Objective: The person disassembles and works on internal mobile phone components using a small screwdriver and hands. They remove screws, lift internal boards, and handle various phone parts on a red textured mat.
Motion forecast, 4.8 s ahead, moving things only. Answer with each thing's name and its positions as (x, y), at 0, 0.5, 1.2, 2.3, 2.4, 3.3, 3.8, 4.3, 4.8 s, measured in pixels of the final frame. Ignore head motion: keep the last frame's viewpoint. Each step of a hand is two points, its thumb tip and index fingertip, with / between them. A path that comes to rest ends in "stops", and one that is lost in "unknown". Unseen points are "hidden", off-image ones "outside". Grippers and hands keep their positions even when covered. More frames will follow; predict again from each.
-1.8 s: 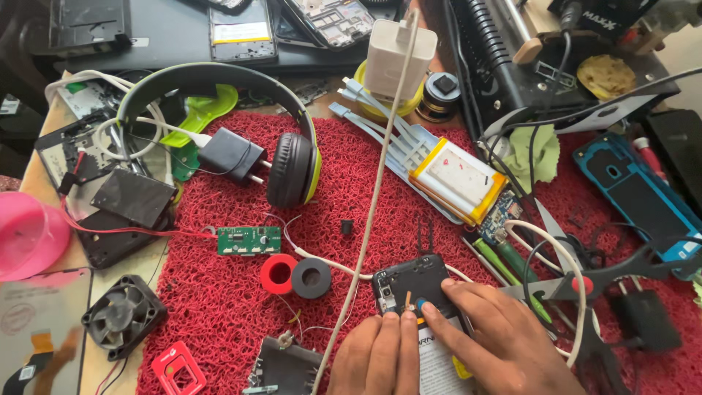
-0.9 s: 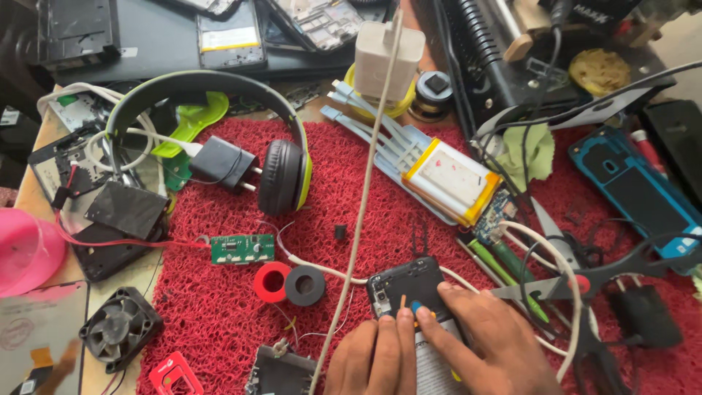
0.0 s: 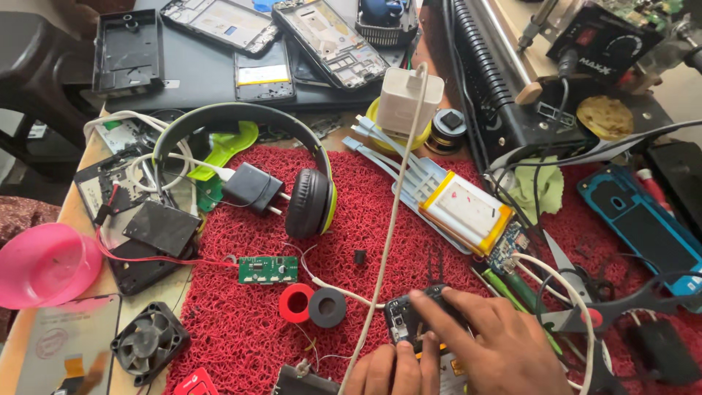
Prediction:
opened smartphone with exposed battery: (437, 362) (442, 358) outside outside outside outside outside outside outside
small green screwdriver: (507, 296) (507, 296) (507, 296) (507, 296) (507, 296) (495, 280) (561, 237) (550, 318) outside
black magnetic block holding screws: (305, 384) (305, 384) (305, 384) (305, 384) (305, 384) (305, 384) (305, 384) (305, 384) (318, 393)
left hand: (422, 336)/(427, 333) (427, 336)/(432, 338) (397, 389)/(388, 336) outside/(378, 381) outside/(385, 387) outside/(387, 362) outside outside outside
right hand: (436, 344)/(414, 293) (486, 337)/(442, 281) outside/(435, 349) outside/(479, 385) outside/(452, 383) (515, 310)/(523, 306) (547, 252)/(552, 221) (526, 331)/(553, 280) outside

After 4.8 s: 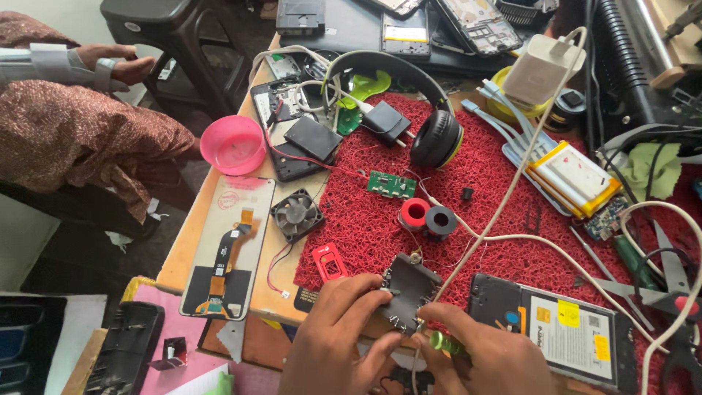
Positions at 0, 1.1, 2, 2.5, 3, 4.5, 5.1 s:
small green screwdriver: (441, 342) (417, 277) (367, 271) (422, 274) (427, 335) (394, 328) (496, 307)
black magnetic block holding screws: (408, 293) (394, 299) (377, 303) (390, 296) (404, 294) (408, 283) (413, 291)
left hand: (393, 342)/(382, 299) (408, 341)/(361, 280) (402, 334)/(343, 271) (400, 344)/(352, 278) (393, 345)/(364, 288) (391, 335)/(372, 291) (451, 361)/(428, 337)
right hand: (422, 347)/(430, 318) (415, 288)/(398, 260) (374, 288)/(376, 272) (420, 296)/(412, 266) (432, 358)/(415, 321) (420, 346)/(427, 320) (466, 335)/(453, 335)

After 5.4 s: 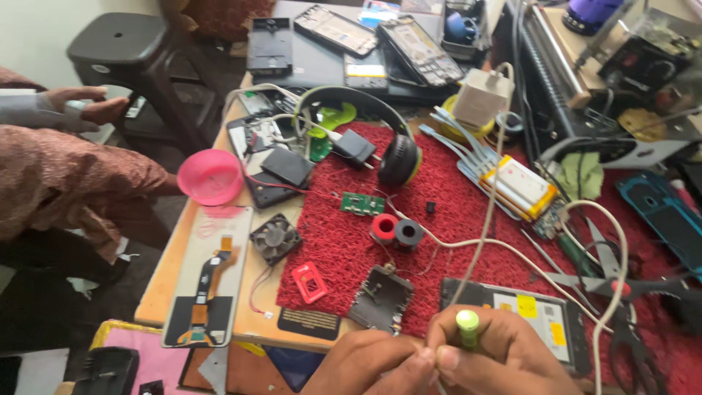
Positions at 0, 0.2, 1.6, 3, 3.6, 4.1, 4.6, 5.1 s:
small green screwdriver: (468, 329) (487, 369) (475, 308) (495, 300) (478, 303) (462, 307) (471, 301) (559, 322)
left hand: (422, 371)/(425, 354) (432, 392)/(443, 373) (453, 347)/(449, 342) stops
right hand: (446, 355)/(438, 357) (463, 392)/(455, 384) (476, 321)/(470, 301) (496, 317)/(489, 293) (482, 318)/(480, 300) (468, 325)/(459, 303) (476, 315)/(465, 295) (535, 329)/(524, 306)

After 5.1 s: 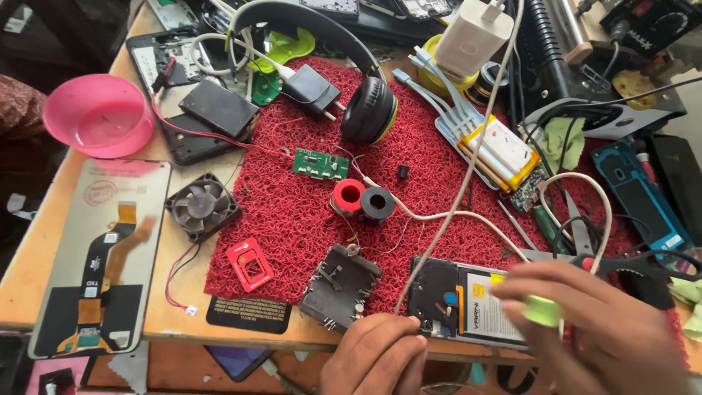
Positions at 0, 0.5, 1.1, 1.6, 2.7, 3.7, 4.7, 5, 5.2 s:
small green screwdriver: (541, 312) (480, 355) (525, 264) (489, 262) (459, 282) (444, 286) (460, 287) (608, 264) (573, 262)
left hand: (427, 341)/(417, 338) (451, 359)/(442, 352) (426, 337)/(418, 340) (420, 336)/(412, 336) (418, 338)/(412, 337) (419, 340)/(415, 337) (424, 344)/(414, 339) (445, 326)/(442, 317) (460, 271)/(460, 262)
right hand: (513, 318)/(502, 293) (452, 372)/(449, 360) (520, 272)/(563, 194) (469, 284)/(501, 222) (440, 297)/(474, 262) (451, 310)/(468, 280) (445, 293)/(474, 269) (571, 268)/(644, 234) (547, 275)/(603, 237)

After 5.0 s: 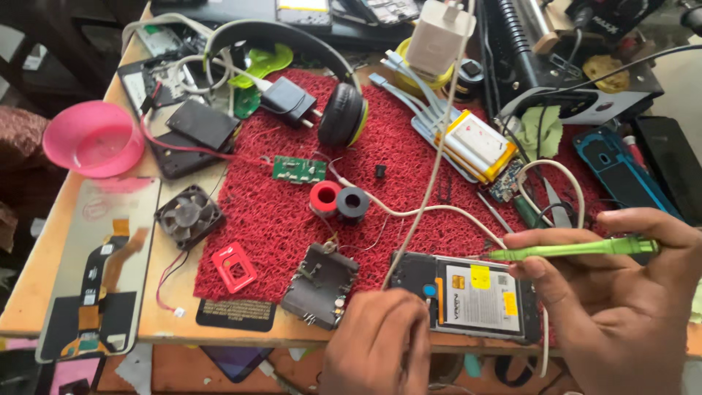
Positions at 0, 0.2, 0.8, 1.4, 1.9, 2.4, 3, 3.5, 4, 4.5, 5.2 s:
small green screwdriver: (568, 250) (543, 251) (567, 252) (529, 239) (519, 231) (514, 231) (511, 232) (508, 233) (508, 232) (509, 234) (475, 246)
left hand: (421, 320)/(415, 311) (434, 266)/(434, 258) (441, 257)/(441, 243) (440, 262)/(444, 244) (438, 262)/(440, 245) (435, 263)/(438, 246) (423, 278)/(426, 244) (420, 279)/(423, 246) (420, 280)/(424, 248) (419, 280)/(423, 251) (421, 323)/(418, 283)
right hand: (535, 257)/(600, 218) (519, 265)/(569, 224) (548, 264)/(596, 227) (513, 254)/(545, 220) (500, 243)/(534, 208) (497, 245)/(531, 206) (500, 241)/(532, 211) (495, 244)/(529, 214) (495, 242)/(530, 213) (493, 246)/(528, 216) (469, 272)/(472, 228)

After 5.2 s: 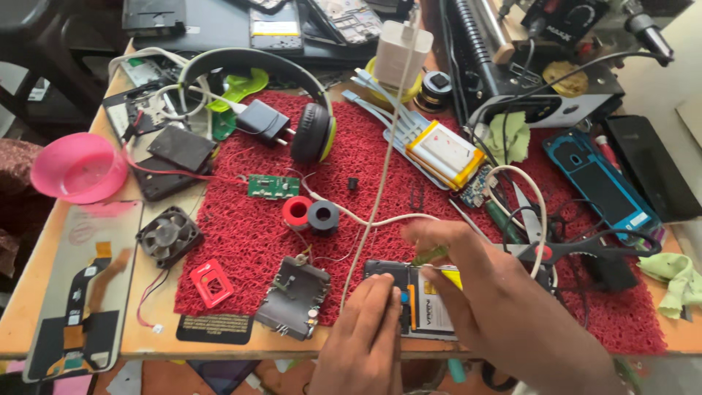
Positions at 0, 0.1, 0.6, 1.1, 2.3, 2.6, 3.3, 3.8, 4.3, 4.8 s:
opened smartphone with exposed battery: (431, 302) (427, 302) (422, 304) (426, 302) (423, 301) (423, 300) (423, 297) (402, 301) stops
small green screwdriver: (430, 256) (428, 253) (429, 255) (426, 256) (445, 244) (438, 254) (459, 244) (413, 307) (341, 327) (326, 324)
left hand: (395, 332)/(391, 293) (396, 339)/(391, 294) (412, 340)/(393, 289) (412, 340)/(395, 292) (412, 337)/(397, 290) (412, 336)/(396, 288) (412, 337)/(397, 293) (316, 334)/(291, 306) unknown
right hand: (427, 281)/(425, 238) (419, 267)/(433, 241) (409, 275)/(434, 243) (414, 275)/(426, 242) (419, 259)/(448, 216) (418, 265)/(443, 232) (434, 258)/(472, 230) (393, 320)/(389, 279) (347, 335)/(312, 303) (316, 333)/(315, 298)

